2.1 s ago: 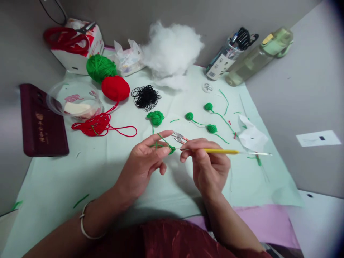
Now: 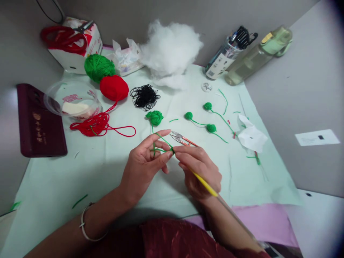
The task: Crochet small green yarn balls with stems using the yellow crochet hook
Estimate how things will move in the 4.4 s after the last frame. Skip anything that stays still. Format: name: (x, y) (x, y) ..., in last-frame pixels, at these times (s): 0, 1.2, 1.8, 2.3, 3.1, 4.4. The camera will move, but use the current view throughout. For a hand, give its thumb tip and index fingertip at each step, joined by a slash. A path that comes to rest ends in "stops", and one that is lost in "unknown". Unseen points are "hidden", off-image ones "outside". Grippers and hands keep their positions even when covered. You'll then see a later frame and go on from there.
yellow crochet hook: (206, 186) (208, 146) (217, 152) (213, 179) (211, 163) (212, 168)
left hand: (177, 154)/(171, 131) (174, 148)/(173, 136) (175, 151)/(173, 139) (178, 158)/(172, 135) (174, 146)/(176, 138) (173, 148)/(175, 140)
right hand: (178, 162)/(172, 155) (190, 146)/(182, 144) (196, 149)/(185, 149) (184, 164)/(174, 158) (187, 152)/(180, 146) (188, 157)/(178, 152)

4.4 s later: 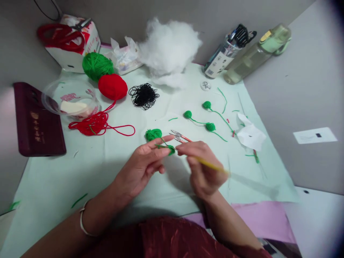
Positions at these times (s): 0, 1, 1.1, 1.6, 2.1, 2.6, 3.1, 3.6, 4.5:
yellow crochet hook: (212, 166) (208, 142) (210, 140) (215, 164) (215, 147) (212, 149) (219, 151) (186, 185) (218, 147)
left hand: (173, 146)/(175, 138) (176, 151)/(174, 136) (175, 150)/(175, 137) (174, 150)/(172, 135) (172, 146)/(171, 131) (177, 150)/(175, 133) (174, 149)/(172, 133) (179, 152)/(174, 132) (173, 146)/(174, 136)
right hand: (188, 155)/(178, 150) (192, 142)/(182, 142) (196, 140)/(184, 143) (190, 158)/(180, 153) (198, 146)/(188, 145) (190, 147)/(186, 144) (195, 150)/(187, 147) (174, 160)/(169, 155) (195, 145)/(186, 143)

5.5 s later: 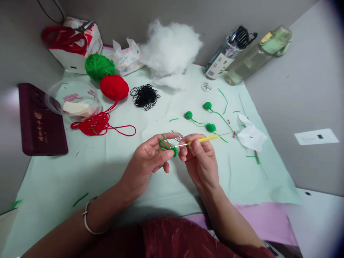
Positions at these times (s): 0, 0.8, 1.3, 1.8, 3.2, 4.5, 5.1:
right hand: (193, 139)/(187, 141) (188, 141)/(182, 141) (193, 139)/(186, 143) (197, 139)/(190, 144) (199, 137)/(191, 143) (191, 142)/(186, 144) (187, 146)/(181, 146)

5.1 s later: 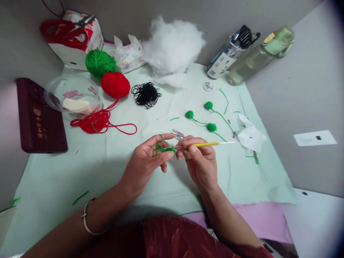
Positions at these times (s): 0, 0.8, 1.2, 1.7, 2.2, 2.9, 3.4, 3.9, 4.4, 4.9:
yellow crochet hook: (204, 145) (204, 148) (212, 143) (195, 183) (208, 151) (207, 147) (212, 142) (215, 168) (210, 174) (200, 169)
right hand: (190, 146)/(184, 145) (186, 146)/(182, 144) (198, 143)/(187, 146) (175, 160)/(166, 155) (187, 147)/(178, 144) (188, 145)/(181, 144) (198, 140)/(189, 144) (187, 157)/(177, 154) (185, 157)/(176, 153) (181, 153)/(172, 148)

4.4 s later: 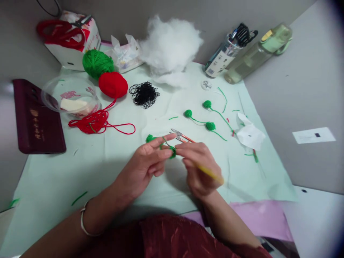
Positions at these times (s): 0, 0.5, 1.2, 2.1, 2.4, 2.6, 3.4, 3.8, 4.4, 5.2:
yellow crochet hook: (209, 172) (198, 167) (198, 147) (218, 145) (234, 140) (220, 131) (227, 128) (224, 129) (221, 132) (219, 138)
small green crochet piece: (172, 151) (170, 147) (174, 150) (185, 158) (198, 145) (190, 134) (202, 141) (196, 138) (192, 135) (180, 132)
left hand: (175, 148)/(177, 136) (178, 148)/(175, 131) (176, 148)/(175, 136) (167, 140)/(171, 154) (169, 129)/(164, 139) (167, 118)/(152, 131) (178, 94)/(174, 124) unknown
right hand: (183, 156)/(174, 151) (179, 151)/(170, 146) (177, 147)/(176, 144) (183, 156)/(191, 152) (197, 142)/(207, 144) (192, 130)/(200, 133) (203, 136)/(211, 137) (196, 133)/(204, 137) (193, 130)/(200, 134) (189, 130)/(187, 127)

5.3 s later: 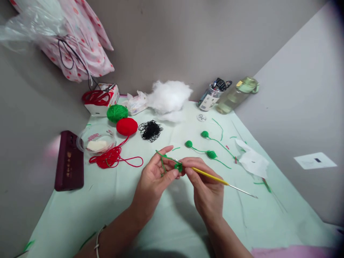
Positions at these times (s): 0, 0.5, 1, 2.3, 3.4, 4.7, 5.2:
yellow crochet hook: (210, 176) (206, 175) (200, 167) (221, 180) (210, 174) (215, 194) (208, 178)
small green crochet piece: (178, 167) (176, 169) (179, 171) (176, 172) (176, 175) (173, 173) (176, 175)
left hand: (181, 167)/(174, 148) (178, 167)/(173, 148) (180, 168)/(177, 155) (177, 169)/(165, 145) (179, 171)/(173, 152) (175, 172)/(172, 156) (179, 171)/(176, 154)
right hand: (186, 167)/(184, 165) (183, 168)/(182, 167) (180, 168)/(185, 169) (198, 175)/(188, 175) (192, 170)/(183, 171) (186, 182)/(176, 179) (189, 172)/(180, 172)

